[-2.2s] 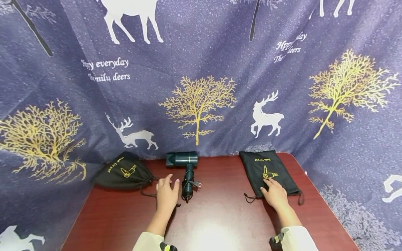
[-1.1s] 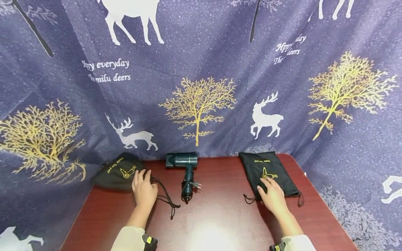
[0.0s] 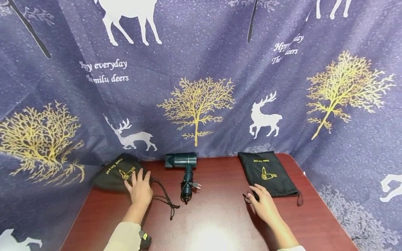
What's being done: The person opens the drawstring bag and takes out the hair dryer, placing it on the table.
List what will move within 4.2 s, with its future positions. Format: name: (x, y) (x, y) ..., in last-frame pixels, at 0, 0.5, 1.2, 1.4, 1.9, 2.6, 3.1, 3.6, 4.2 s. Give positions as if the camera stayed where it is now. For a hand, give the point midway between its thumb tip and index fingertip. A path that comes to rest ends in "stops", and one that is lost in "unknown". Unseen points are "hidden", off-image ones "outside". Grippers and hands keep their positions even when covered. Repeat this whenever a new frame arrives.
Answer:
black drawstring hair dryer bag: (122, 174) (122, 174) (121, 174) (120, 174) (119, 174) (119, 176) (120, 177) (124, 179) (133, 181)
left hand: (147, 180) (147, 181) (145, 178) (144, 178) (141, 177) (135, 174) (135, 176) (136, 180) (145, 187)
right hand: (249, 191) (247, 192) (245, 191) (245, 190) (243, 191) (239, 192) (237, 193) (233, 193) (227, 193)

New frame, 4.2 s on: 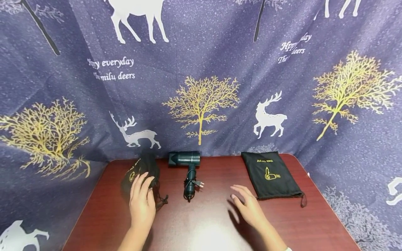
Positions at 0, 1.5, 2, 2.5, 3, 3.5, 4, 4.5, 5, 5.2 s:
black drawstring hair dryer bag: (138, 178) (175, 176) (186, 178) (194, 182) (202, 184) (207, 186) (214, 185) (222, 185) (222, 189) (221, 190)
left hand: (150, 184) (185, 194) (196, 198) (205, 205) (213, 209) (219, 213) (221, 212) (217, 209) (218, 212) (219, 212)
right hand: (231, 193) (212, 189) (207, 187) (212, 186) (215, 188) (219, 190) (226, 189) (232, 190) (231, 194) (230, 196)

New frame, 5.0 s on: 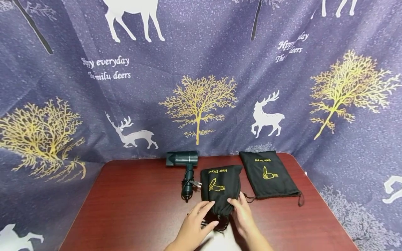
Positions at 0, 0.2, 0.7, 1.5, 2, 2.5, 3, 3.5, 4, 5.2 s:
right hand: (229, 194) (228, 196) (226, 198) (223, 216) (223, 222) stops

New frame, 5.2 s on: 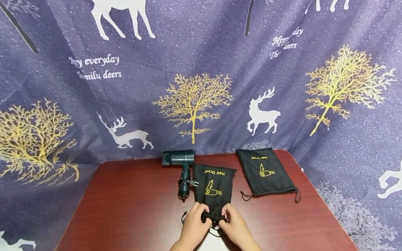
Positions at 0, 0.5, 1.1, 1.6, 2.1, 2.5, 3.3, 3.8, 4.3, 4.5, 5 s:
left hand: (207, 217) (207, 218) (206, 217) (206, 217) (205, 217) (203, 216) (201, 216) stops

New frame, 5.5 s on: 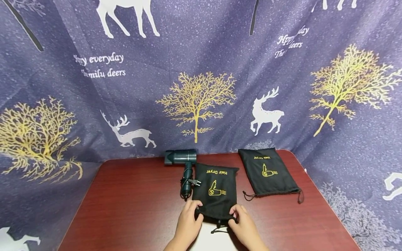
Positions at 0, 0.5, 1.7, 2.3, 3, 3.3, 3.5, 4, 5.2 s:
left hand: (201, 212) (199, 211) (194, 209) (192, 209) (194, 210) (195, 211) (196, 210) (203, 217) (213, 216)
right hand: (231, 220) (234, 219) (237, 219) (238, 219) (234, 219) (231, 220) (231, 218) (230, 215) (228, 212)

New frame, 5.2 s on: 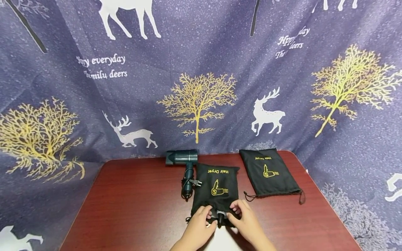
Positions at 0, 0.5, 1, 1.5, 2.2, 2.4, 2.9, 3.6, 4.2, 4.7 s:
gray hair dryer with white tag: (220, 216) (220, 216) (220, 216) (221, 209) (220, 209) (220, 210) (217, 211) (214, 211) stops
left hand: (214, 216) (218, 212) (219, 209) (220, 207) (220, 207) (220, 209) (219, 210) (217, 212) (215, 210) (213, 211)
right hand: (229, 213) (229, 208) (232, 203) (229, 198) (236, 173) (237, 172) stops

